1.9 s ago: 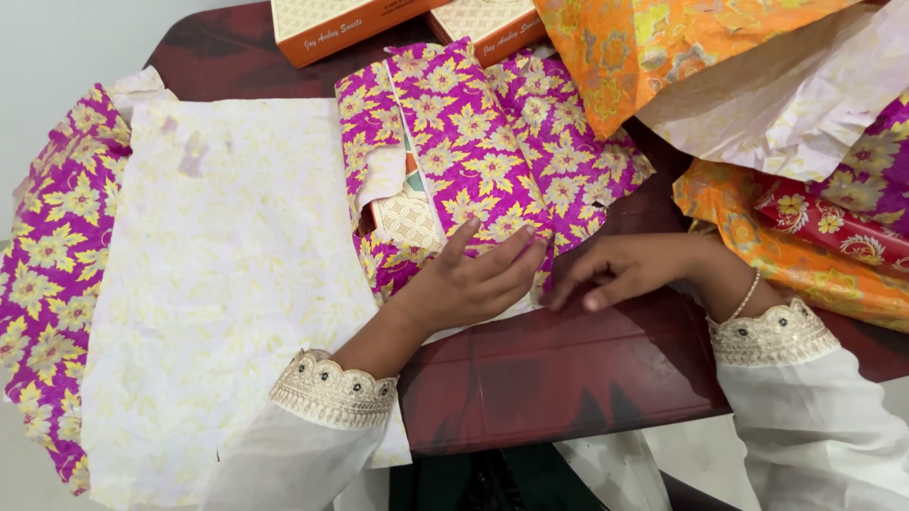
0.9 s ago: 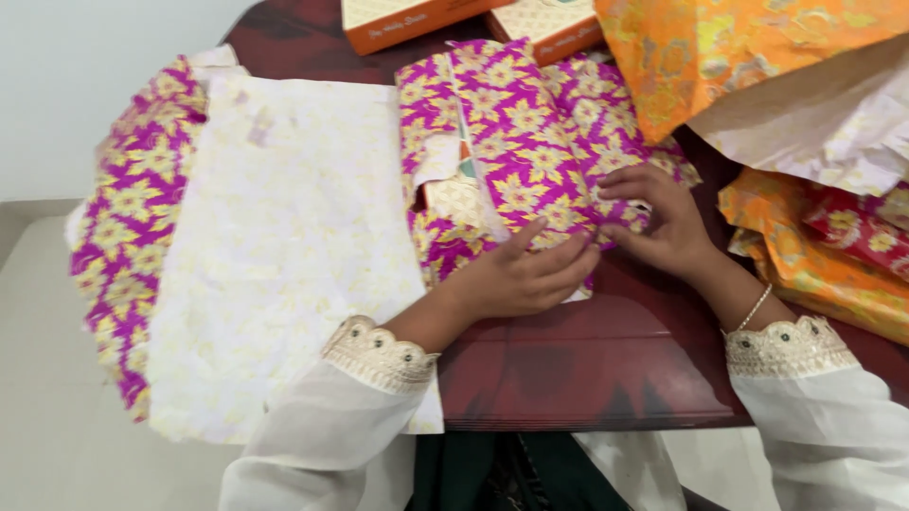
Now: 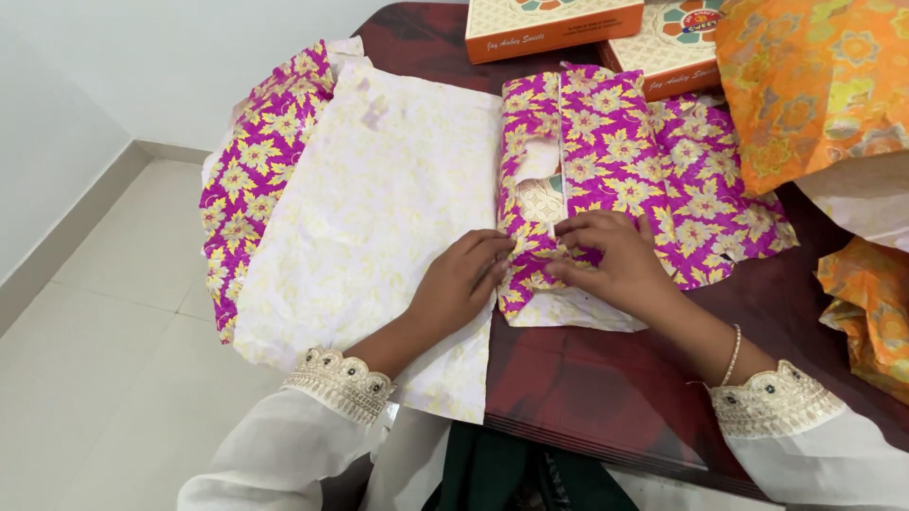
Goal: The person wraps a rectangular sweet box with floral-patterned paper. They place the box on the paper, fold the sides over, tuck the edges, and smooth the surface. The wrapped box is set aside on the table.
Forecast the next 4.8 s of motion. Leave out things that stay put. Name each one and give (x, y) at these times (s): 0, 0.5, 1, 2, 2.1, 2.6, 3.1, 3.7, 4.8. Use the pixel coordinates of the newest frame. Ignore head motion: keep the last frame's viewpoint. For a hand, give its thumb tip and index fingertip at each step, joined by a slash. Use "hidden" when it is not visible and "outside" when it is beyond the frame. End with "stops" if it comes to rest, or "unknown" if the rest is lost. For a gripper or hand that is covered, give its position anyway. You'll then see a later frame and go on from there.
sweet box wrapped in purple floral paper: (582, 185) (580, 181) (590, 175) stops
left hand: (503, 267)/(510, 247) (514, 275)/(524, 254) (533, 283)/(543, 242) (527, 280)/(546, 272) (527, 282)/(545, 274) (525, 285)/(553, 269) (531, 326)/(541, 275) (539, 309)/(540, 276) (538, 279)/(558, 265)
right hand: (556, 275)/(567, 256) (585, 258)/(585, 261) (584, 268)/(586, 239) (659, 247)/(642, 238) (671, 255)/(659, 242) (639, 289)/(618, 280) (656, 320)/(639, 292) (659, 303)/(648, 285) (653, 275)/(658, 267)

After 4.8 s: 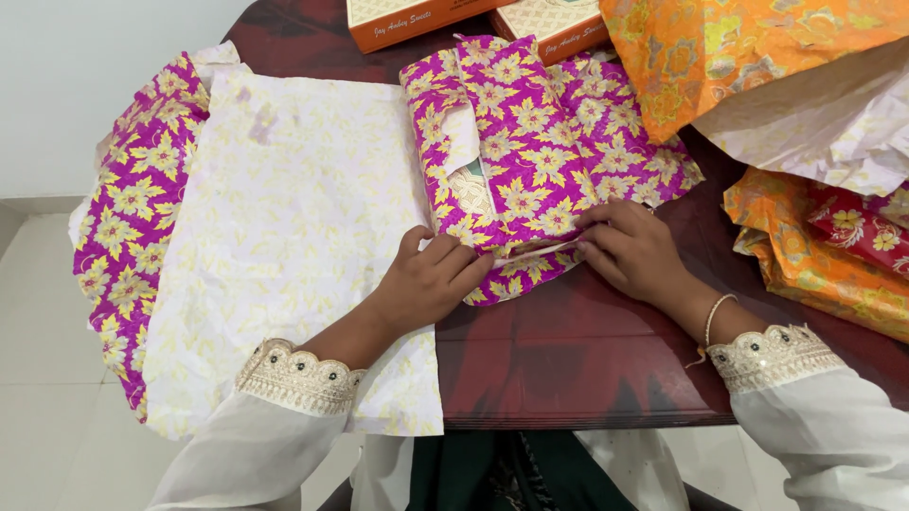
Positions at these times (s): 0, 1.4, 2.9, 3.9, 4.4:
sweet box wrapped in purple floral paper: (498, 156) (497, 158) (498, 159) (500, 152) (508, 130)
left hand: (471, 273)/(488, 255) (490, 261)/(475, 252) (509, 273)/(529, 246) (534, 269)/(533, 223) (515, 232)/(525, 199)
right hand: (581, 246)/(585, 238) (578, 236)/(588, 237) (573, 226)/(580, 212) (620, 155)/(590, 175) (624, 143)/(590, 154)

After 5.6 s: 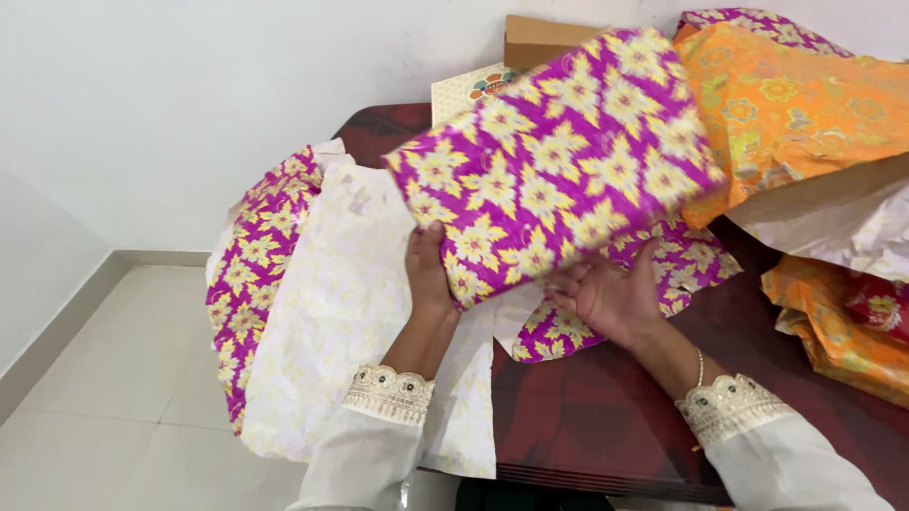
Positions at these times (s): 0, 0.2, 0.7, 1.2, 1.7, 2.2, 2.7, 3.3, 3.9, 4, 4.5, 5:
sweet box wrapped in purple floral paper: (554, 168) (597, 198) (599, 260) (594, 316) (621, 304) (579, 278) (578, 278) (573, 268) (555, 237) (553, 231) (551, 226) (544, 214)
left hand: (434, 223)/(440, 217) (455, 226)/(472, 225) (465, 215)/(482, 221) (501, 206)/(506, 217) (571, 184)/(573, 194) (498, 152)/(489, 157) (517, 195)/(498, 160) (510, 211)/(472, 200) (506, 215)/(477, 207) (502, 211)/(475, 207) (494, 201)/(478, 213) (477, 198)/(492, 191)
right hand: (652, 232)/(564, 242) (685, 222)/(602, 227) (684, 269)/(660, 281) (780, 176)/(683, 184) (634, 166)/(606, 177) (604, 170)/(590, 189) (589, 191)/(600, 173) (615, 212)/(622, 205) (609, 184)/(586, 192) (615, 185)/(592, 184) (604, 202)/(589, 214) (593, 213)/(587, 215)

